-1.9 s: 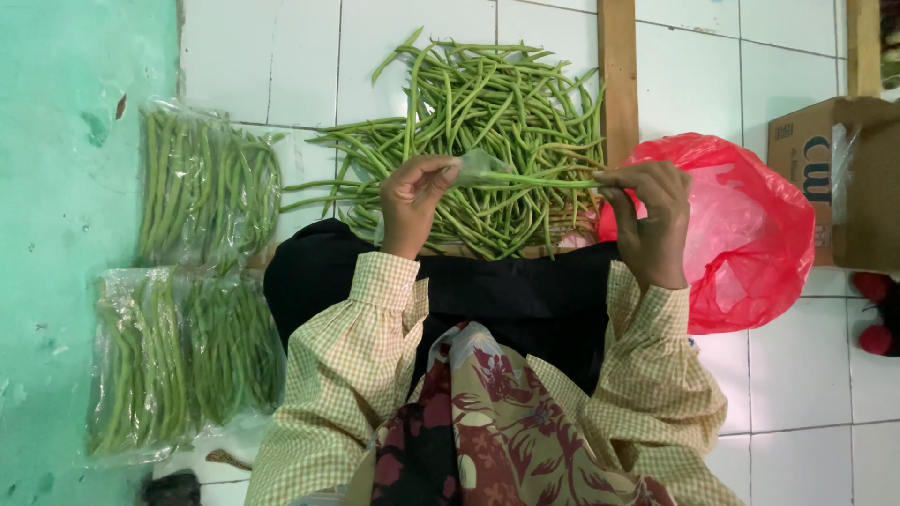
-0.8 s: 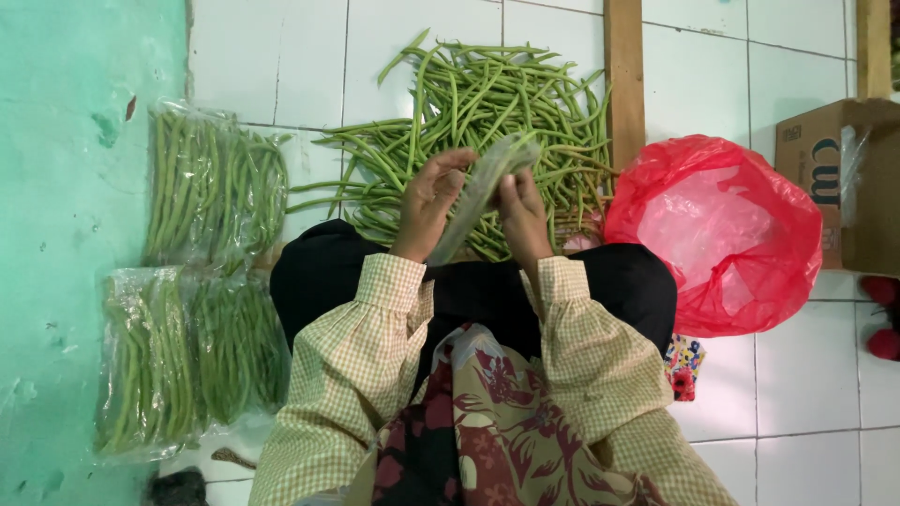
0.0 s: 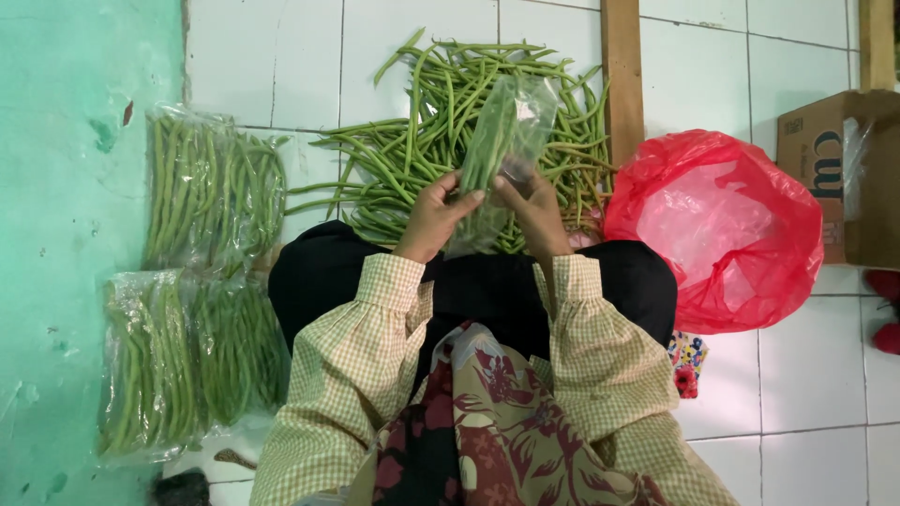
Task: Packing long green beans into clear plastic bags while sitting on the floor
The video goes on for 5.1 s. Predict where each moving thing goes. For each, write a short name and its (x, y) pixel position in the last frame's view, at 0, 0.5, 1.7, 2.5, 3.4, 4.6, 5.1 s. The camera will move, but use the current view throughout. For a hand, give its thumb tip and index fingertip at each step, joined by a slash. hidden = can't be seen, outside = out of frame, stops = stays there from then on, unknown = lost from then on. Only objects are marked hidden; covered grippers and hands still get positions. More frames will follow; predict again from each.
clear plastic bag of green beans: (501, 157) (507, 152) (416, 122) (474, 114) (508, 168) (503, 184) (439, 170)
long green bean: hidden hidden hidden (600, 126) (586, 166) hidden hidden
left hand: (485, 191)/(484, 170) (487, 191)/(480, 170) (439, 153)/(423, 141) (478, 160)/(465, 146) (490, 210)/(480, 188) (512, 235)/(504, 219) (452, 194)/(447, 185)
right hand: (494, 179)/(501, 154) (474, 178)/(487, 182) (524, 201)/(529, 185) (638, 135)/(636, 129) (623, 163)/(614, 153) (505, 226)/(509, 214) (534, 199)/(542, 185)

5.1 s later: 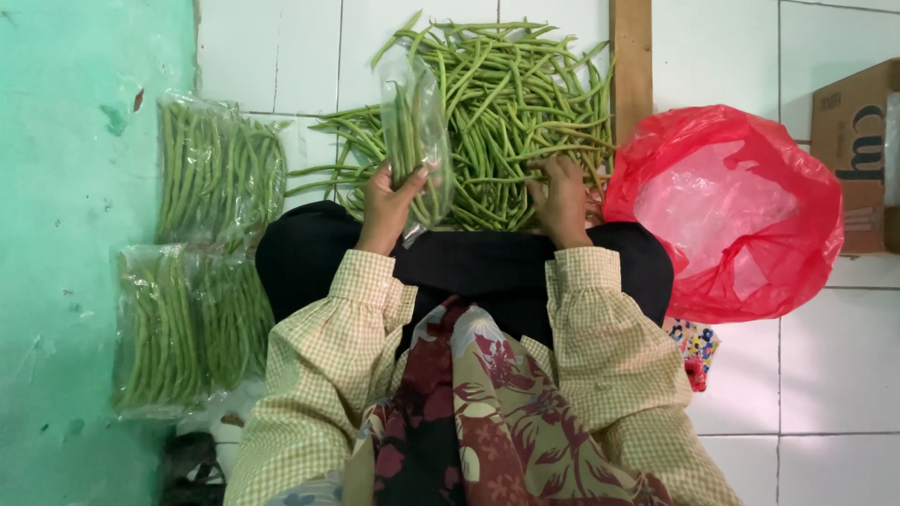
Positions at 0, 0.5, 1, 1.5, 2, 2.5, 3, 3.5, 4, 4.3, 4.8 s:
clear plastic bag of green beans: (416, 143) (416, 149) (432, 148) (464, 150) (478, 165) (476, 155) (458, 158) (458, 171) (458, 172) (471, 166) (414, 164)
long green bean: hidden (526, 173) (545, 158) (587, 121) (539, 156) (485, 157) hidden hidden hidden hidden hidden
left hand: (429, 167)/(426, 159) (427, 165)/(424, 160) (443, 172)/(444, 166) (452, 184)/(452, 168) (462, 192)/(459, 174) (455, 186)/(455, 168) (449, 184)/(452, 171) (458, 190)/(455, 180) (456, 191)/(451, 179) (460, 195)/(443, 158) (443, 169)/(450, 165)
right hand: (527, 178)/(534, 162) (540, 182)/(545, 172) (558, 167)/(569, 161) (630, 131)/(649, 126) (560, 160)/(568, 141) (519, 127)/(519, 119) (508, 153)/(517, 122) (469, 210)/(473, 201) (463, 220)/(470, 201) (468, 212)/(478, 198) (430, 227)/(425, 201)

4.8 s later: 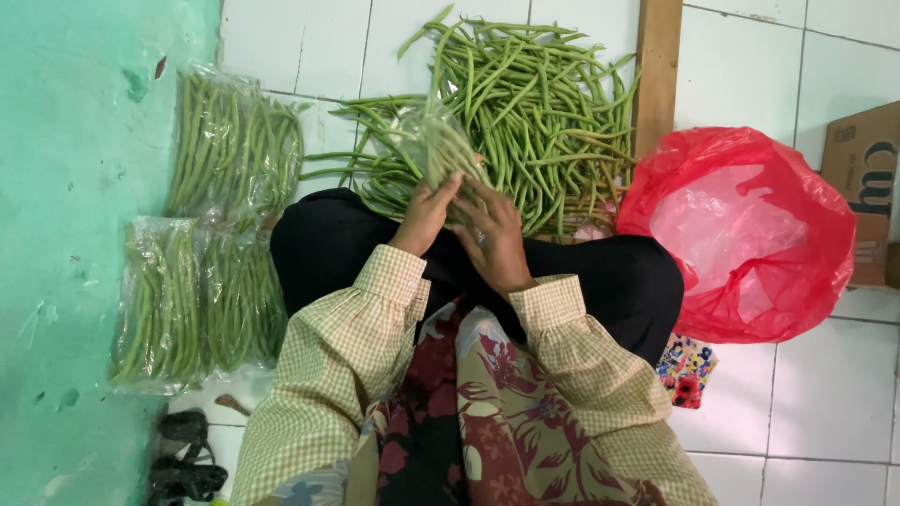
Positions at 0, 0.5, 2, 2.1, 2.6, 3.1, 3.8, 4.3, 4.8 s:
clear plastic bag of green beans: (444, 157) (459, 189) (499, 243) (507, 252) (512, 234) (346, 217) (163, 158) (230, 132) (252, 143)
left hand: (474, 166)/(478, 162) (453, 173)/(459, 167) (520, 239)/(519, 222) (531, 255)/(533, 239) (481, 293)/(484, 260) (288, 300)/(279, 267) (227, 246)/(211, 231) (275, 195)/(232, 159) (294, 186)/(248, 153)
right hand: (454, 223)/(452, 197) (483, 222)/(481, 215) (513, 227)/(518, 200) (509, 222)/(514, 225) (558, 156)/(571, 199) (393, 128)/(383, 141) (178, 245)/(181, 238) (226, 222)/(226, 214) (354, 245)/(344, 209)

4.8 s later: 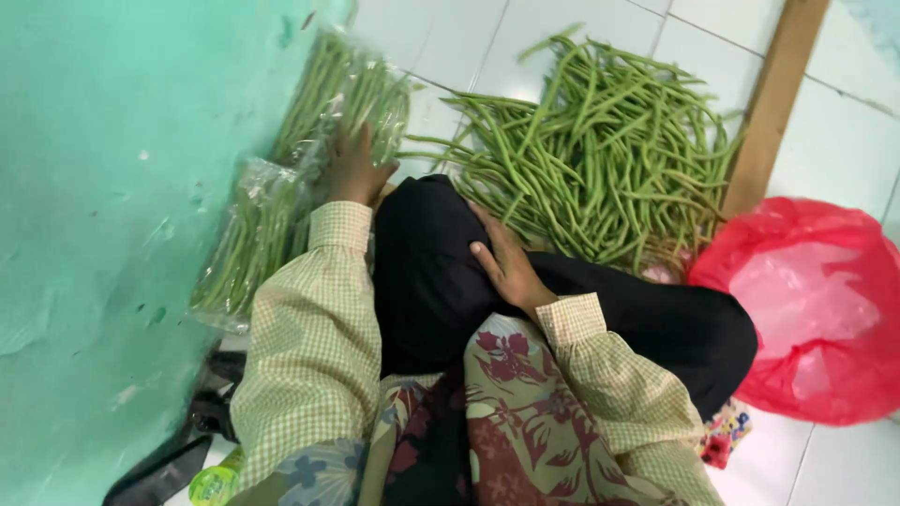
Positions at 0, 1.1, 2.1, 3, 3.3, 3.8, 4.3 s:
empty clear plastic bag: hidden hidden (744, 301) (734, 284) (665, 265) (595, 195) (587, 181)
left hand: (401, 163)/(365, 121) (576, 212)/(601, 159) (750, 378)/(768, 348) (719, 288)/(763, 281) (641, 250)/(648, 243) (596, 174)/(598, 167) (586, 149)/(589, 148)
right hand: (476, 237)/(471, 200) (625, 244)/(642, 209) (724, 323)/(758, 324) (711, 301)/(716, 297) (696, 272)/(703, 263) (680, 177)/(681, 171) (629, 204)/(637, 199)

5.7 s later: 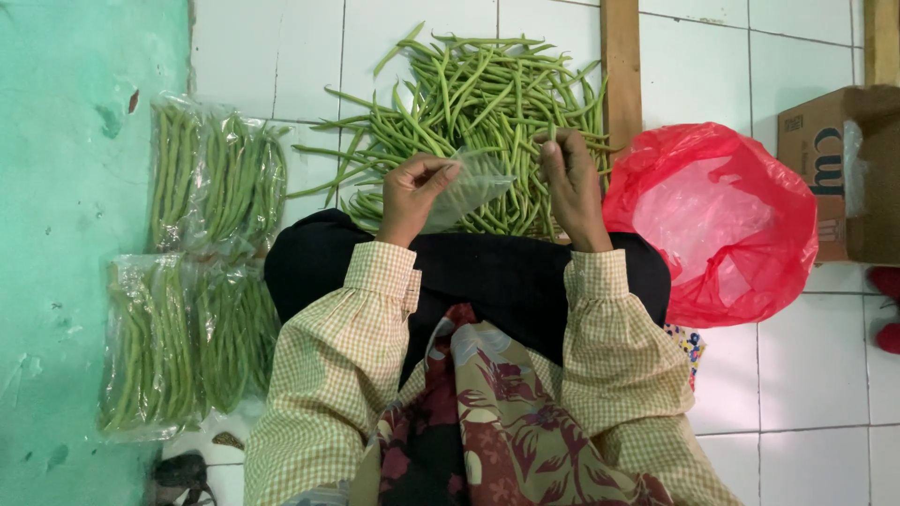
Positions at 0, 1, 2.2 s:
long green bean: hidden (634, 156) (509, 159)
right hand: (554, 144)/(538, 141) (679, 147)/(661, 133) (569, 152)/(614, 112)

